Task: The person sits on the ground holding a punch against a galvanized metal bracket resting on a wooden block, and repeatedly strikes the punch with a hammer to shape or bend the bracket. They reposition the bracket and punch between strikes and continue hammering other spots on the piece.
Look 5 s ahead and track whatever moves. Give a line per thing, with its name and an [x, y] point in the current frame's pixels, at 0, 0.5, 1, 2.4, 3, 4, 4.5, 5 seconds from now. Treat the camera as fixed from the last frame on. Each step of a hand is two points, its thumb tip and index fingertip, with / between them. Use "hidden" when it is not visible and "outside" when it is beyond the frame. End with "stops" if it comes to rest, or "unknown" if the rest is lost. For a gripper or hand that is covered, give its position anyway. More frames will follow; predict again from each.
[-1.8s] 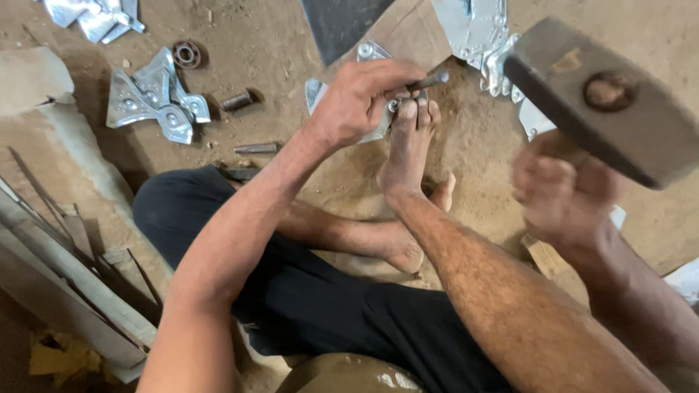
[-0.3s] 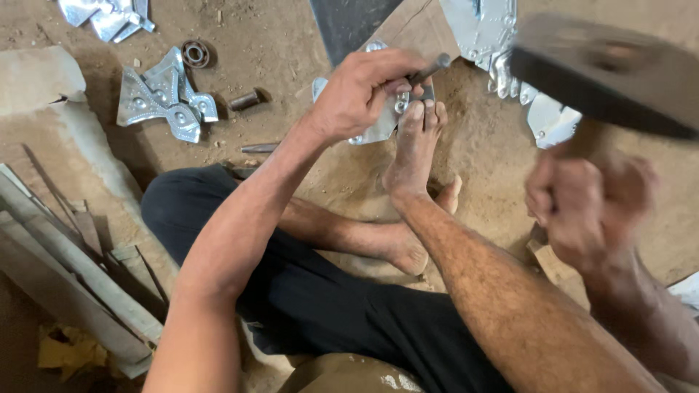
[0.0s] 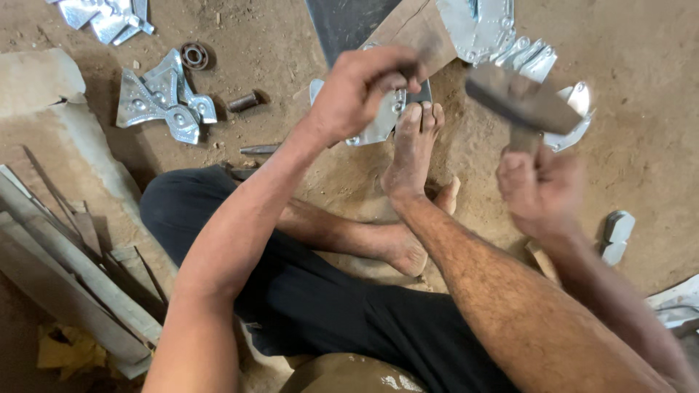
steel hammer with wooden handle: [524, 118] [466, 147] [466, 147] [497, 119] [500, 46] [507, 49] [511, 52] [509, 63]
steel punch rod: [406, 70] [401, 25] outside [406, 40] [410, 45] [417, 55] stops
rounded galvanized metal bracket: [360, 96] [366, 89] [344, 43] [365, 76] stops
thin brown wooden board: [399, 51] [399, 51] hidden [406, 82] stops
left hand: [408, 67]/[428, 49] [383, 79]/[380, 24] outside [389, 49]/[410, 25] [393, 53]/[418, 24] [397, 67]/[425, 37] [395, 70]/[428, 37] [400, 67]/[425, 39]
right hand: [502, 148]/[504, 179] [443, 8]/outside unknown

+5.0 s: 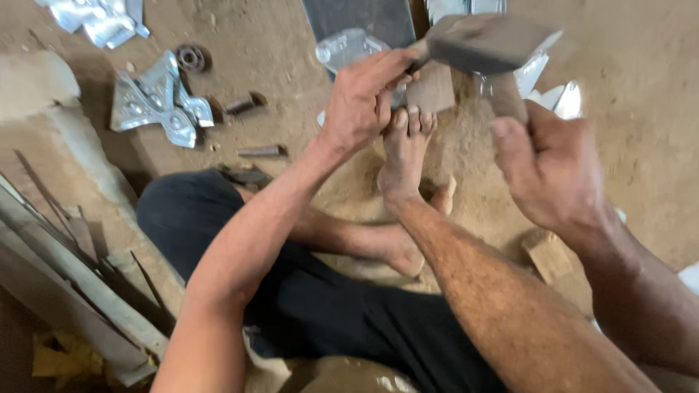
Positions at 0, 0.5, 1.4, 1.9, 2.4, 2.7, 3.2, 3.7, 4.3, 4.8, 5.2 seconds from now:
steel hammer with wooden handle: [498, 68] [560, 74] [630, 63] [472, 130] [457, 159] [457, 159] [451, 143] [510, 111] [564, 45] [571, 56] [497, 67]
steel punch rod: [413, 61] [404, 44] [406, 47] outside [308, 2] [326, 24] [393, 43] [407, 60] [413, 59] stops
rounded galvanized metal bracket: [360, 77] [360, 77] [360, 77] [360, 77] [344, 80] [354, 94] stops
thin brown wooden board: [404, 88] [404, 88] [404, 88] [404, 88] [391, 74] [399, 79] stops
left hand: [393, 70]/[418, 44] [393, 51]/[412, 33] [394, 55]/[418, 33] [381, 22]/outside [377, 64]/[321, 10] [381, 71]/[324, 37] [386, 57]/[407, 39] [382, 64]/[410, 44] [385, 65]/[413, 42] [383, 70]/[413, 47] [386, 70]/[413, 48]
right hand: [518, 121]/[510, 151] [546, 141]/[521, 170] [590, 124]/[536, 155] [464, 141]/[478, 142] outside [415, 7]/outside [444, 152]/[463, 138] [517, 150]/[509, 162] [552, 113]/[532, 145] [537, 108]/[523, 137] [510, 116]/[522, 148]

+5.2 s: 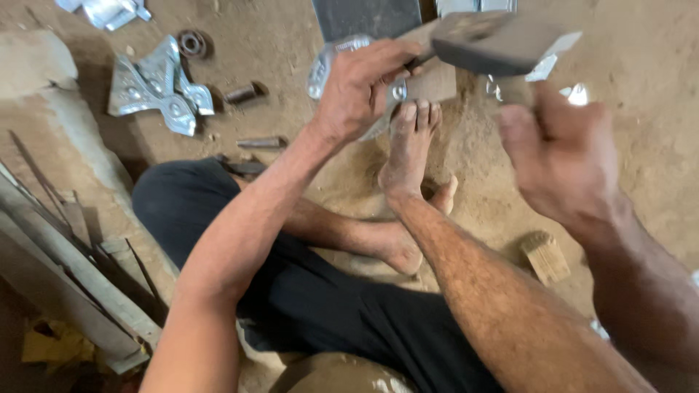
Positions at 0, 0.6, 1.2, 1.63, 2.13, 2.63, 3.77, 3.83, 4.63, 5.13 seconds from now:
steel hammer with wooden handle: [507, 63] [615, 67] [602, 95] [641, 90] [617, 89] [464, 134] [457, 142] [457, 143] [496, 115] [596, 57]
steel punch rod: [419, 59] [425, 61] [417, 56] [419, 58] [417, 54] hidden [377, 14] [382, 21] [411, 41] [417, 39]
left hand: [391, 65]/[420, 42] [395, 69]/[422, 48] [395, 61]/[419, 43] [393, 68]/[419, 49] [397, 62]/[422, 48] [396, 43]/outside [382, 11]/outside [386, 24]/[406, 1] [380, 55]/[409, 27] [383, 51]/[419, 24]
right hand: [517, 116]/[527, 150] [549, 114]/[528, 113] [576, 152]/[534, 173] [637, 159]/[553, 177] [574, 143]/[526, 164] [466, 123]/[485, 112] [440, 140]/[462, 123] [440, 146]/[459, 128] [504, 151]/[497, 151] [568, 112]/[543, 134]

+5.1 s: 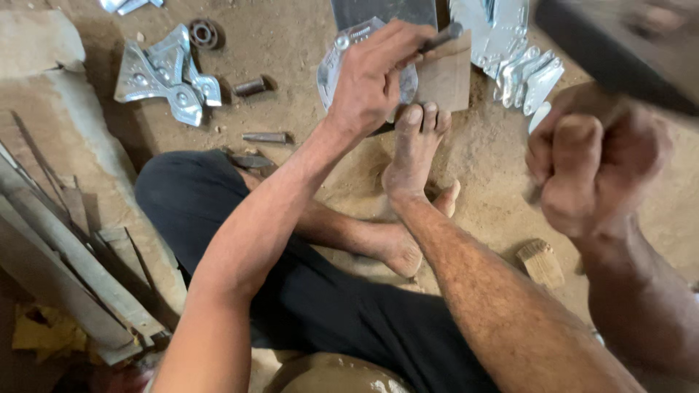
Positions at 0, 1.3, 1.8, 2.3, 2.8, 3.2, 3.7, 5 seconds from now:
steel hammer with wooden handle: [623, 68] [620, 78] [636, 80] [654, 80] [610, 86] [621, 73] [647, 84] [470, 161]
steel punch rod: [434, 42] [440, 50] [442, 52] [442, 57] [428, 39] [432, 39] [431, 40] outside
left hand: [399, 52]/[437, 27] [401, 61]/[442, 35] [404, 65]/[444, 37] [411, 65]/[441, 43] [410, 49]/[433, 34] [414, 55]/[438, 39] [415, 56]/[440, 35] [389, 12]/outside
right hand: [585, 121]/[557, 143] [553, 110]/[546, 147] [569, 111]/[549, 144] [561, 121]/[550, 125] [590, 144]/[554, 165] [625, 146]/[571, 160] [640, 135]/[553, 152] [482, 41]/[478, 39]

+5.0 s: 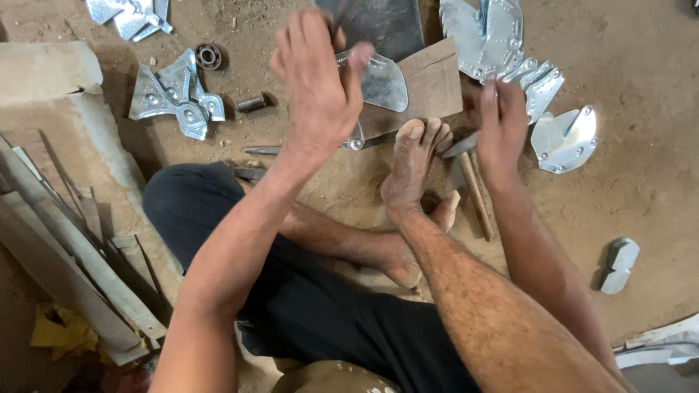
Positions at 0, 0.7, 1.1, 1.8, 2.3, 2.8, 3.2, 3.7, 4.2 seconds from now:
steel hammer with wooden handle: [469, 172] [527, 158] [484, 54] [566, 72] [577, 73] [595, 83] [582, 68] [548, 85] [625, 86]
steel punch rod: [340, 16] [409, 54] [412, 61] [427, 62] [432, 67] [435, 73] [436, 75] [421, 57] [428, 65]
left hand: [379, 30]/[343, 7] [395, 63]/[413, 39] [395, 64]/[421, 40] [397, 75]/[427, 48] [401, 77]/[430, 53] [405, 79]/[434, 55] [408, 80]/[437, 57] [407, 65]/[423, 53] [410, 74]/[431, 60]
right hand: [476, 55]/[473, 52] [520, 197]/[520, 197] [535, 139]/[539, 159] [535, 139]/[547, 165] [546, 143]/[554, 163] [551, 141]/[551, 164] [558, 148]/[557, 174] [557, 163]/[536, 185] [600, 171]/[566, 194]

